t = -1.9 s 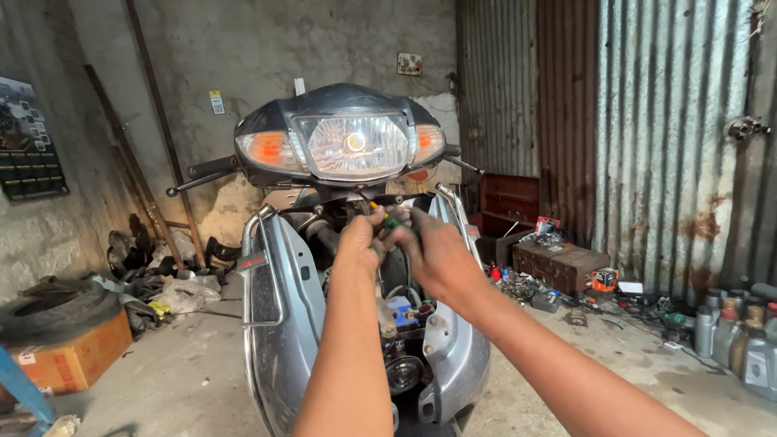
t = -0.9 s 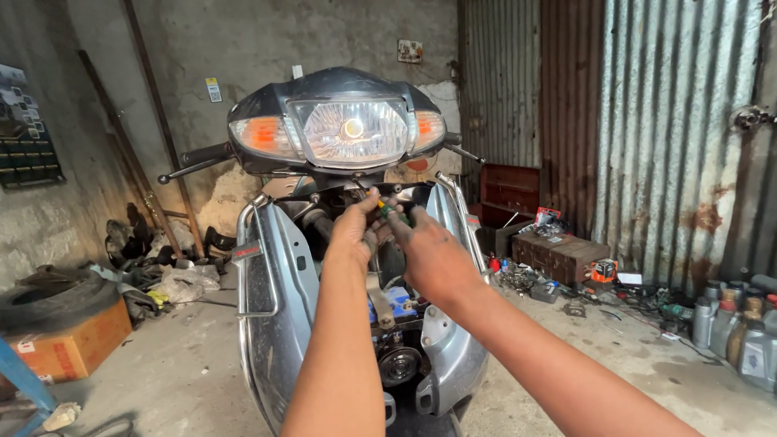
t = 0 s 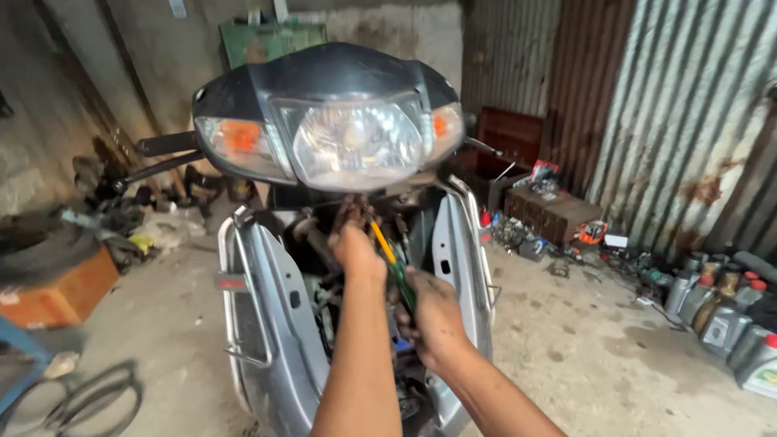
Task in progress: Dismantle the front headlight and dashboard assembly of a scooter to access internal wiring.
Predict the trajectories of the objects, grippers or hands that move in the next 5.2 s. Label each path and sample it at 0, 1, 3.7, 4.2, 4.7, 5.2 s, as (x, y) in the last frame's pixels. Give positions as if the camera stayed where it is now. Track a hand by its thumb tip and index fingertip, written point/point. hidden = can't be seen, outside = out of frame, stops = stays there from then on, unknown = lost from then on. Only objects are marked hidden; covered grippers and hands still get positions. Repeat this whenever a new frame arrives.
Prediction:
green-handled screwdriver with thick yellow sleeve: (392, 261) (374, 280) (325, 58) (374, 99) (425, 160) (417, 205)
grey scooter headlight cowl: (330, 121) (332, 140) (331, 20) (352, 37) (356, 89) (379, 121)
left hand: (356, 210)/(353, 196) (356, 238)/(362, 250) unknown
right hand: (410, 270)/(401, 290) (363, 270)/(375, 277) (313, 78)/(325, 62) (368, 109)/(369, 116) (414, 176)/(398, 170) (419, 213)/(405, 205)

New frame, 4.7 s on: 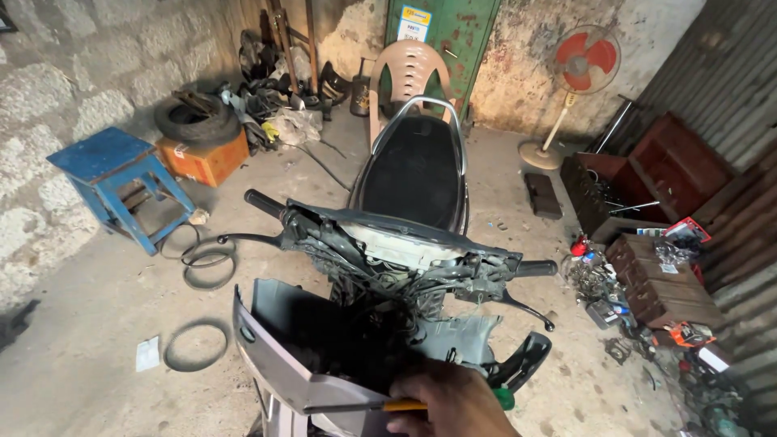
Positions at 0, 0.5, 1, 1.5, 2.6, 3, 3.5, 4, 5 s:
green-handled screwdriver with thick yellow sleeve: (419, 404) outside outside outside (436, 376) (422, 360) (505, 216) (486, 243) (490, 240)
grey scooter headlight cowl: (370, 358) (382, 383) (372, 407) (366, 415) (375, 416) (374, 422) (366, 380) stops
scooter handlebar with dashboard: (401, 251) (401, 251) (401, 251) (401, 251) (401, 251) (401, 251) (386, 241) (408, 267) (416, 268)
right hand: (394, 431)/(394, 396) outside outside outside (419, 362)/(406, 364) (411, 335)/(390, 366) (493, 216)/(507, 219) (483, 239)/(487, 245) (502, 247)/(511, 255)

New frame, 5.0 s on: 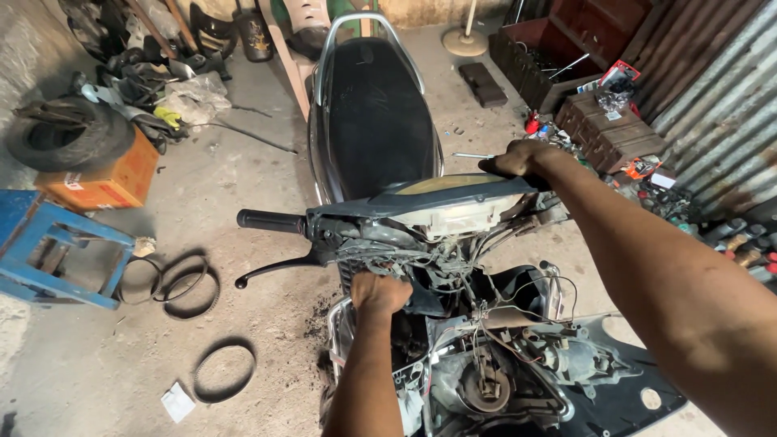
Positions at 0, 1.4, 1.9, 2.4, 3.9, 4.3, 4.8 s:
green-handled screwdriver with thick yellow sleeve: (488, 157) (482, 153) (540, 151) (505, 312) (511, 282) (508, 278) (505, 274)
scooter handlebar with dashboard: (425, 215) (419, 211) (443, 201) stops
small white wiring connector: hidden hidden hidden hidden (479, 309) (474, 302) (472, 292)
left hand: (399, 282)/(390, 303) (396, 284)/(390, 296) (402, 273)/(385, 295) (398, 280)/(393, 277) (478, 324)/(471, 311) (477, 318)/(467, 306) (474, 303)/(469, 299)
right hand: (502, 159)/(514, 164) (484, 163)/(505, 170) (507, 166)/(512, 181) (482, 314)/(477, 275) (481, 289)/(490, 289) (476, 289)/(488, 296) (481, 281)/(495, 276)

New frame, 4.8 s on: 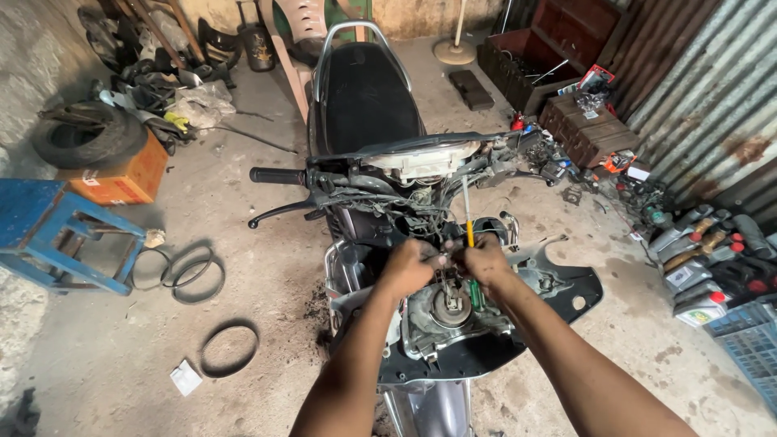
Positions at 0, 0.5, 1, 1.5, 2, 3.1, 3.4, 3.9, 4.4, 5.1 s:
green-handled screwdriver with thick yellow sleeve: (471, 243) (481, 245) (475, 250) (554, 258) (526, 254) (529, 276) (489, 291) (483, 295) (496, 271) (452, 293)
grey scooter headlight cowl: (461, 316) (461, 316) (461, 316) (461, 316) (461, 316) (461, 316) (456, 319) (469, 319) (464, 302) (478, 311)
small white wiring connector: (442, 257) (442, 264) (438, 265) (431, 258) (421, 253) (431, 267) hidden hidden hidden hidden
left hand: (443, 264)/(439, 262) (440, 273)/(443, 261) (435, 276)/(442, 266) (429, 268)/(433, 260) (426, 265)/(425, 251) (423, 283)/(424, 255) (419, 252)/(436, 270) (435, 251)/(465, 270) (451, 244)/(475, 251) (448, 289)/(454, 287)
right hand: (450, 248)/(464, 246) (456, 245)/(470, 253) (457, 247)/(457, 262) (548, 254)/(530, 232) (507, 261)/(494, 260) (514, 298)/(514, 305) (489, 310)/(489, 322) (483, 325)/(490, 307) (487, 289)/(487, 287) (446, 316)/(447, 325)

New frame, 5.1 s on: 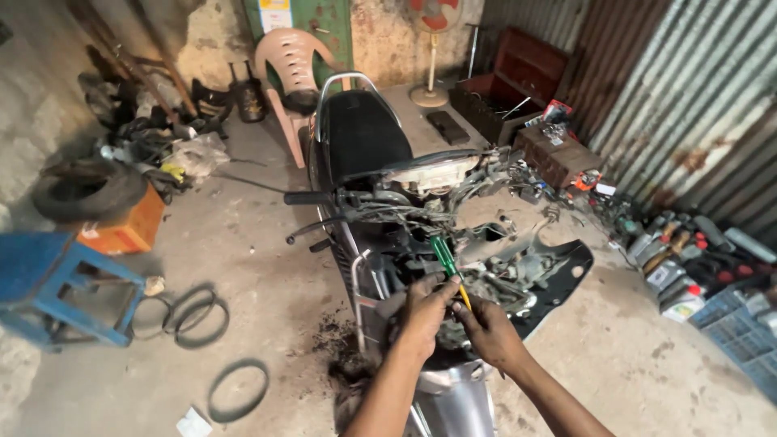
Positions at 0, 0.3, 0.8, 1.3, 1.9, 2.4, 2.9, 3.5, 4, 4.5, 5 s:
green-handled screwdriver with thick yellow sleeve: (459, 286) (395, 293) (345, 312) (386, 351) (406, 333) hidden hidden hidden hidden hidden hidden
green-handled screwdriver with thin yellow shaft: hidden hidden hidden hidden hidden (400, 351) (397, 331) (331, 301) (325, 274) (410, 275) (504, 262)
grey scooter headlight cowl: (488, 294) (488, 294) (488, 294) (488, 294) (488, 294) (488, 294) (488, 294) (488, 294) (488, 294) (488, 294) (427, 302)
left hand: (457, 279)/(461, 279) (371, 284)/(376, 286) (296, 306)/(307, 308) (317, 328)/(326, 334) (320, 345)/(327, 349) (316, 357)/(323, 360) (304, 343)/(312, 348) (310, 293)/(317, 302) (313, 253)/(333, 262) (382, 249)/(390, 253) (400, 249)/(405, 266)
right hand: (456, 306)/(458, 317) (384, 309)/(390, 323) (333, 322)/(331, 337) (375, 358)/(374, 363) (399, 341)/(406, 344) (406, 347)/(411, 347) (393, 356)/(391, 363) (347, 347)/(341, 355) (340, 353)/(331, 351) (453, 309)/(445, 295) (475, 258)/(465, 264)

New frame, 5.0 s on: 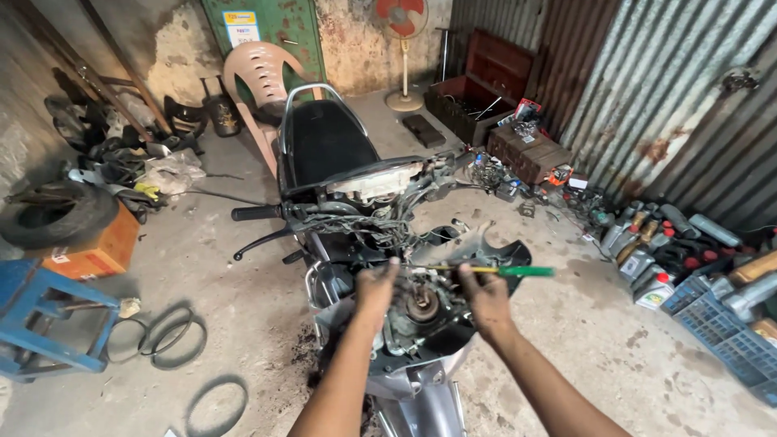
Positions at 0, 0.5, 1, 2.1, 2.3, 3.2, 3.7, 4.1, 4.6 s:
green-handled screwdriver with thin yellow shaft: (488, 269) (507, 244) (528, 223) (497, 248) (457, 233) (470, 291) (456, 287) (450, 292) (456, 311)
small white wiring connector: hidden hidden hidden (386, 259) (392, 263) (401, 270) stops
left hand: (396, 262)/(401, 276) (391, 282)/(389, 279) (404, 276)/(410, 262) (384, 263)/(383, 256) (393, 267)/(392, 256) (399, 274)/(401, 263) stops
right hand: (463, 267)/(454, 272) (463, 252)/(465, 245) (493, 233)/(490, 236) (453, 250)/(441, 244) (427, 239)/(413, 234) (427, 283)/(417, 274) (416, 274)/(410, 269) (414, 282)/(410, 271) (422, 288)/(419, 279)

